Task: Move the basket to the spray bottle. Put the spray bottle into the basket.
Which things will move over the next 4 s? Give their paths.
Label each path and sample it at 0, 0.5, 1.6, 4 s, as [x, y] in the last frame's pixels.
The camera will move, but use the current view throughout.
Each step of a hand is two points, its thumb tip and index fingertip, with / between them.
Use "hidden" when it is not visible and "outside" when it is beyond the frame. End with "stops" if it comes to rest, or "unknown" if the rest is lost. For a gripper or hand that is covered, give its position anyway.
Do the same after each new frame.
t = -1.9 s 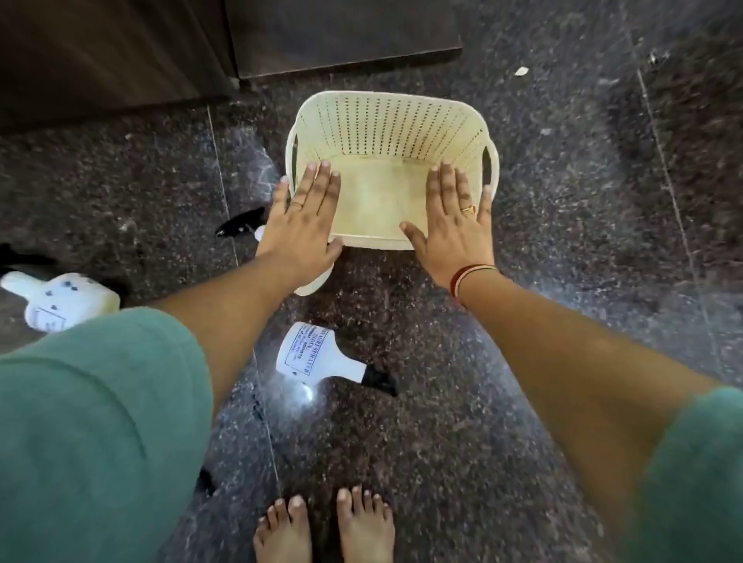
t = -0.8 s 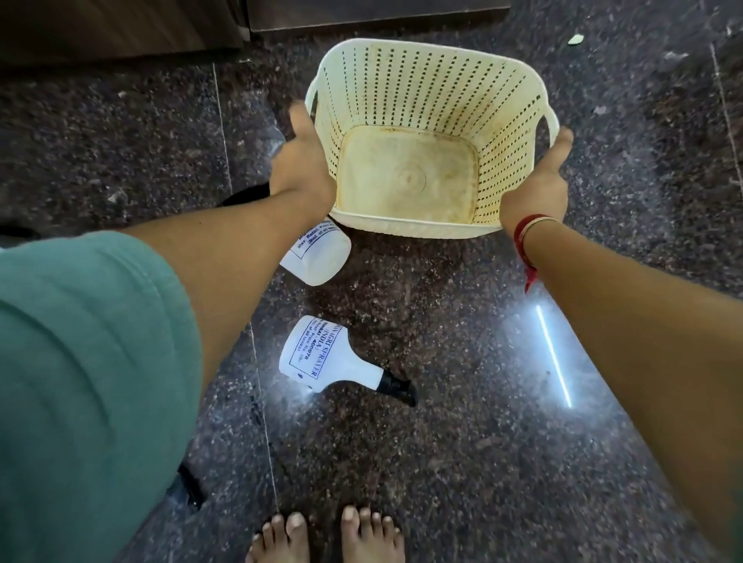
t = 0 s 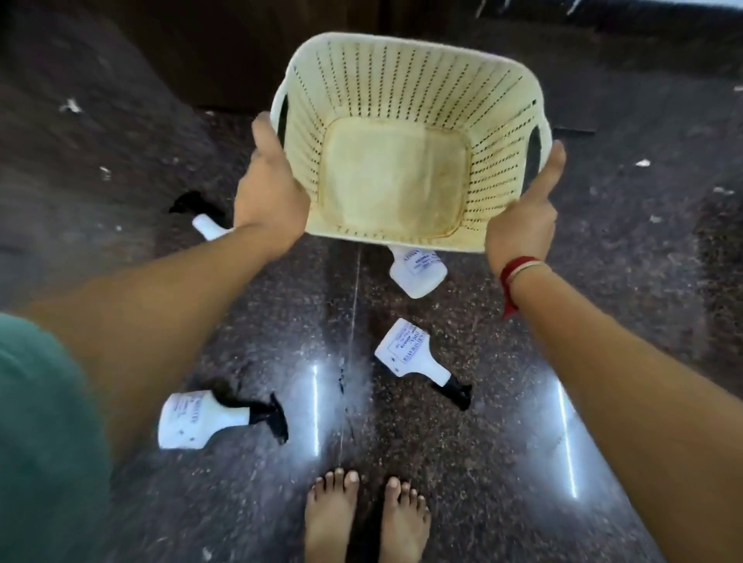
cream perforated plastic basket: [406, 146] [280, 282] [284, 344] [260, 356]
white spray bottle with black trigger: [410, 352] [410, 352] [410, 352] [261, 354]
left hand: [283, 174]/[262, 117] [186, 328]/[167, 287] [217, 383]/[184, 344] [229, 361]/[230, 336]
right hand: [516, 209]/[567, 143] [389, 310]/[405, 251] [367, 340]/[394, 308] [248, 362]/[259, 324]

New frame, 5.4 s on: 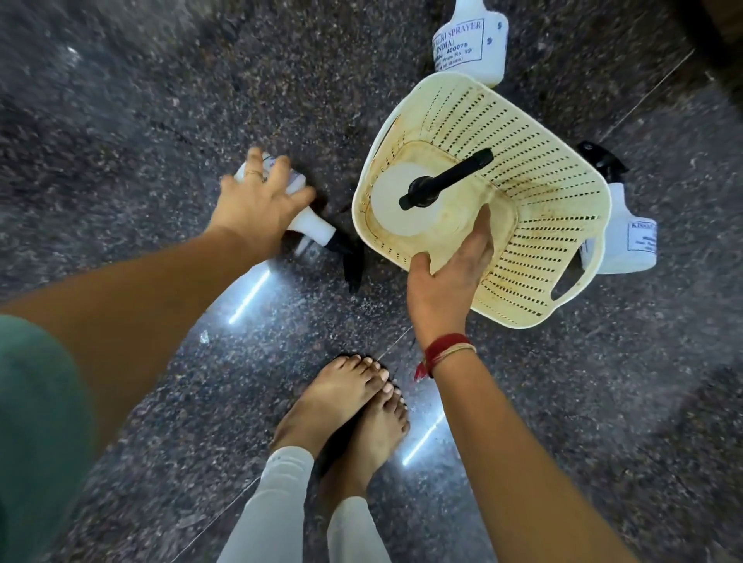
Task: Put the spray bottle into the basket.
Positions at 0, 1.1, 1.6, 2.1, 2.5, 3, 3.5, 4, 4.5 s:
white spray bottle with black trigger: [409, 197] [409, 197] [409, 197] [409, 197] [423, 207] [418, 215] stops
white spray bottle with black trigger: [279, 195] [340, 183] [605, 207] [532, 213] [487, 181] [470, 184] [469, 189] [458, 173] [456, 171]
left hand: [340, 314]/[359, 281] [393, 191]/[376, 142] [688, 246]/[660, 181] [556, 257]/[579, 154] [445, 189]/[428, 163] [428, 195]/[421, 182] [429, 201]/[421, 188] [427, 198]/[415, 189] [434, 209]/[413, 189]
right hand: [426, 255]/[486, 208] [707, 20]/[472, 31] unknown

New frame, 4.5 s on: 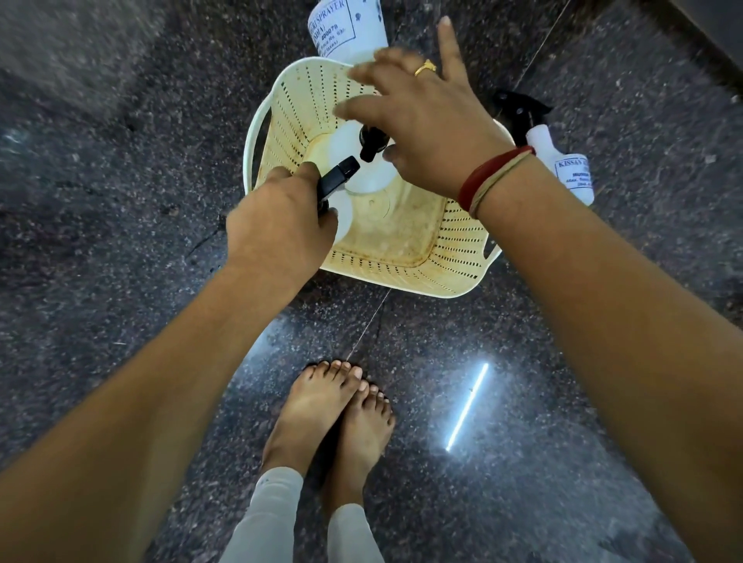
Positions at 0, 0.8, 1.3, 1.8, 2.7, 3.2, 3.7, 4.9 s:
white spray bottle with black trigger: [331, 212] [314, 212] stops
white spray bottle with black trigger: [565, 173] [549, 179] [598, 135] [467, 206] [426, 244] [425, 233] [404, 232] [406, 221]
left hand: [329, 200]/[305, 185] [512, 234]/[520, 183] [600, 100]/[542, 81] [483, 164]/[457, 144] [423, 242]/[400, 213] [390, 253]/[375, 230] [383, 229]/[388, 207] [424, 117]/[409, 133]
right hand: [391, 135]/[340, 102] [516, 198]/[562, 153] [525, 175]/[615, 117] [478, 238]/[473, 174] [426, 195]/[448, 171] [423, 210]/[438, 151] [403, 223]/[406, 164] [315, 51]/[343, 57]

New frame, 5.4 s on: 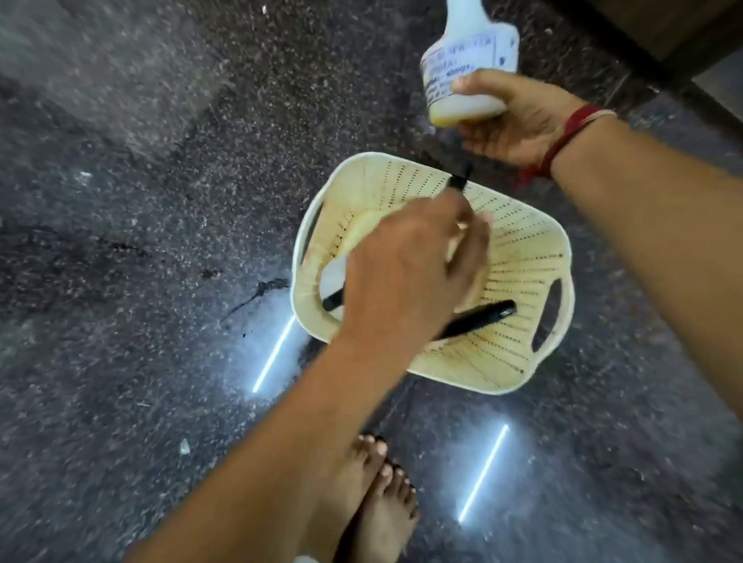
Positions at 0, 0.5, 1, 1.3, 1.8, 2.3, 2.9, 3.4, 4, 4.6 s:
cream perforated plastic basket: [432, 273] [432, 273] [432, 273] [432, 273] [432, 273] [432, 273] [432, 273] [432, 273] [428, 268] [412, 259]
white spray bottle with black trigger: [407, 235] [407, 235] [407, 235] [407, 235] [412, 224] [418, 237] stops
white spray bottle with black trigger: [447, 325] [447, 325] [447, 325] [447, 325] [447, 325] [447, 325] [447, 325] [440, 311] [424, 313] [424, 313]
white spray bottle with black trigger: [469, 70] [652, 254] [588, 229] [535, 288] [522, 263] [486, 266] stops
left hand: [486, 204]/[468, 220] outside/[700, 71] [688, 256]/[698, 203] [572, 293]/[591, 253] [503, 245]/[536, 190] [433, 211]/[432, 197] [441, 227]/[447, 168] [469, 312]/[438, 309] [386, 193]/[343, 128] [369, 475]/[361, 475]
right hand: [446, 91]/[446, 90] [572, 337]/[668, 237] [700, 268]/[704, 236] [715, 238]/[665, 244] [581, 251]/[607, 239] [536, 251]/[557, 237] [523, 240]/[566, 219] [525, 325]/[579, 296] [508, 322]/[520, 312] [504, 347]/[506, 335]

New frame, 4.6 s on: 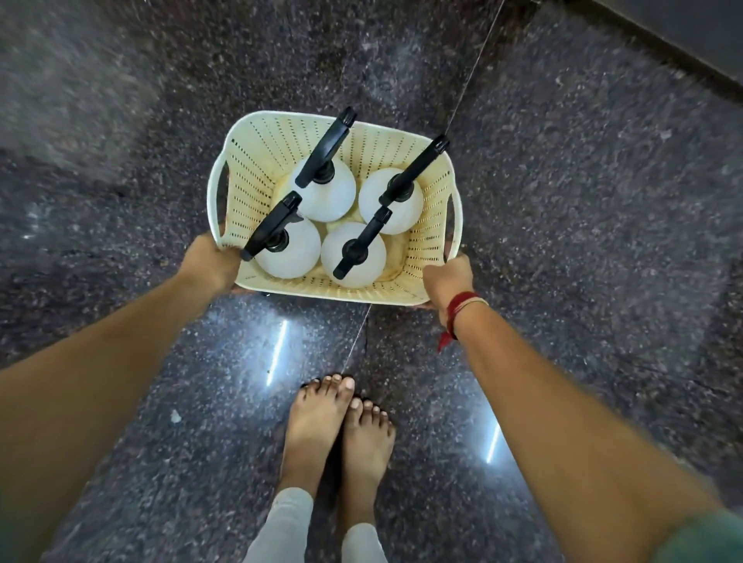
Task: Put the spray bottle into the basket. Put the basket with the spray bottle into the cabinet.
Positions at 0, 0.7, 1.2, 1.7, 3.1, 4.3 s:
cream perforated plastic basket: [337, 209] [502, 122] outside outside outside outside

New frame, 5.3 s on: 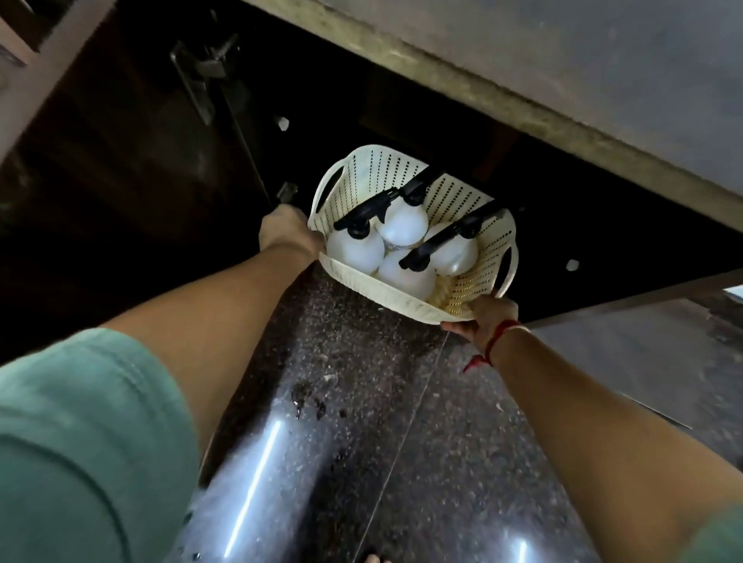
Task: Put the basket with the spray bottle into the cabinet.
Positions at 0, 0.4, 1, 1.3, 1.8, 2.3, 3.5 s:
cream perforated plastic basket: [412, 237] [426, 203] [433, 180] [435, 183] [408, 162] [408, 162] hidden
dark wooden cabinet door: [116, 197] [116, 197] [116, 197] [116, 197] outside [75, 384] [413, 215]
left hand: [315, 235]/[310, 234] [329, 189]/[325, 183] [346, 173]/[338, 174] [341, 240]/[322, 242] outside/[51, 32] outside [404, 312]/[505, 175]

